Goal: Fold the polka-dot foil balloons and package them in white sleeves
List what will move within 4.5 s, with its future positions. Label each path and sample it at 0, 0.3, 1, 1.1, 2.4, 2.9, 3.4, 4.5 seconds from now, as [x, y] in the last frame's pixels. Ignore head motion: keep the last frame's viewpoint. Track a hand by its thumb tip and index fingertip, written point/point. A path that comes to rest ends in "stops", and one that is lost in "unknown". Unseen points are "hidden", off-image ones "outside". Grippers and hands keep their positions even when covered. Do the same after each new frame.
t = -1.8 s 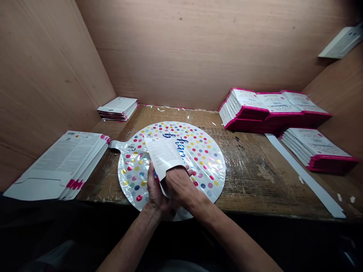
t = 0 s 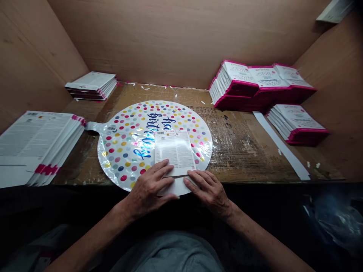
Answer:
white printed sleeve: [174, 157] [172, 158] [178, 150] [168, 148] [89, 85] [92, 81] stops
polka-dot foil balloon: [152, 142] [152, 142] [152, 142] [152, 142] [152, 142] [152, 139] [135, 135] [143, 137]
left hand: [176, 192]/[175, 181] [171, 190]/[173, 186] [172, 170]/[162, 163] [167, 160]/[167, 161] [79, 86]/[80, 89] [141, 154]/[127, 139] [100, 165]/[102, 158] [104, 123]/[92, 118]
right hand: [194, 187]/[185, 181] [188, 189]/[184, 183] [196, 175]/[191, 170] [178, 170]/[175, 165] [193, 125]/[196, 126] [171, 118]/[176, 116] [105, 137]/[106, 139] [140, 116]/[141, 120]

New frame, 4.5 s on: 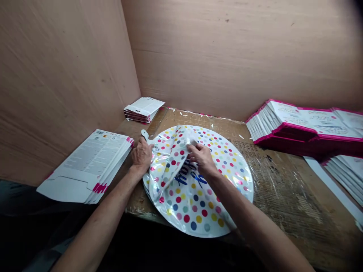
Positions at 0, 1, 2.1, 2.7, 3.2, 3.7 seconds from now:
polka-dot foil balloon: [196, 175] [270, 185] [225, 142] [222, 145] [222, 146] [232, 170]
left hand: [151, 145]/[142, 138] [240, 174]/[226, 184] [193, 150]/[193, 155] [205, 143]/[200, 133] [207, 139]/[199, 132] [217, 178]/[207, 180]
right hand: [188, 146]/[187, 150] [214, 233]/[200, 225] [236, 150]/[240, 158] [241, 153]/[240, 157] [229, 166]/[223, 162] [210, 210]/[209, 180]

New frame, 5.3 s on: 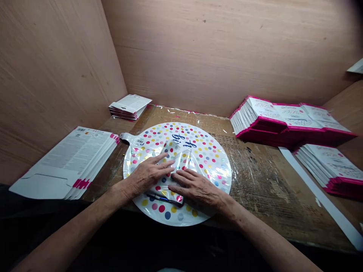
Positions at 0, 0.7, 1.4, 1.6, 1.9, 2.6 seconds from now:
polka-dot foil balloon: [176, 170] [168, 158] [166, 184] [185, 191] [187, 190] [188, 199]
white printed sleeve: [64, 161] [64, 161] [64, 161] [65, 161] [68, 157] [156, 165]
left hand: [156, 171]/[172, 169] [156, 162]/[153, 160] [141, 160]/[139, 156] [93, 161]/[86, 162] [91, 156]/[89, 163] [159, 181]/[156, 178]
right hand: [182, 193]/[169, 187] [171, 151]/[176, 146] [163, 171]/[170, 176] [181, 173]/[190, 179] [184, 173]/[189, 179] [187, 183]/[193, 189]

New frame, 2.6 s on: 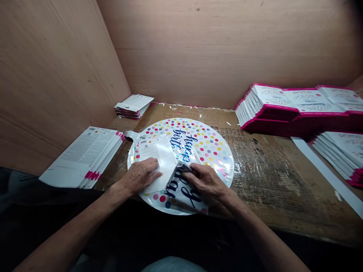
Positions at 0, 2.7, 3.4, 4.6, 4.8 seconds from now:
white printed sleeve: [157, 159] [170, 153] [192, 179] [190, 179] [188, 174]
left hand: [160, 173]/[157, 171] [155, 157]/[180, 156] [195, 177]/[198, 166] [187, 218]/[189, 209] [185, 194]/[180, 197]
right hand: [185, 174]/[191, 180] [168, 184]/[163, 170] [199, 196]/[197, 195] [202, 215]/[200, 208] [198, 197]/[200, 191]

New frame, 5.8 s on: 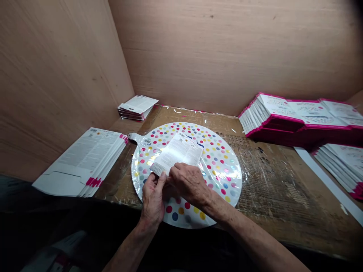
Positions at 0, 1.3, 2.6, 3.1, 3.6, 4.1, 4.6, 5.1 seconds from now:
white printed sleeve: [178, 155] [156, 122] [138, 101] stops
polka-dot foil balloon: [204, 165] [204, 165] [188, 170] [190, 170] [186, 170] [201, 172] [228, 167] [214, 170]
left hand: [168, 171]/[166, 167] [139, 123]/[138, 132] [138, 167]/[136, 175] [134, 144]/[136, 145] [146, 151]/[145, 147] [177, 200]/[168, 208] [218, 188]/[194, 204] [202, 172]/[198, 158]
right hand: [170, 173]/[175, 176] [147, 136]/[149, 138] [140, 146]/[142, 147] [145, 143]/[146, 147] [180, 146]/[181, 151] [224, 157]/[226, 154] [223, 196]/[226, 171] [238, 196]/[233, 184]

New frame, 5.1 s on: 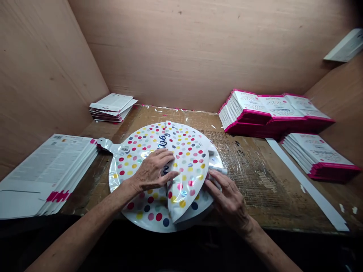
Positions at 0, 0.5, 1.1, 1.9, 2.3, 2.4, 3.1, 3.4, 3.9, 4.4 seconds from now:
polka-dot foil balloon: [187, 170] [181, 174] [187, 142] [192, 147] [209, 129] [218, 120] [174, 171] [162, 182] [162, 182] [166, 180]
stack of polka-dot foil balloons: [153, 175] [153, 175] [153, 175] [162, 178] [157, 189] [162, 181] [170, 170] [175, 168] [165, 170] [165, 170]
left hand: [177, 172]/[175, 159] [175, 185]/[179, 167] [163, 146]/[161, 147] [174, 138]/[167, 132] [181, 168]/[172, 156] [186, 163]/[175, 150] [182, 175]/[178, 179] [133, 152]/[132, 150] [132, 164]/[127, 170] [157, 164]/[148, 150]
right hand: [212, 192]/[205, 182] [208, 195]/[196, 188] [212, 145]/[213, 152] [202, 164]/[199, 165] unknown

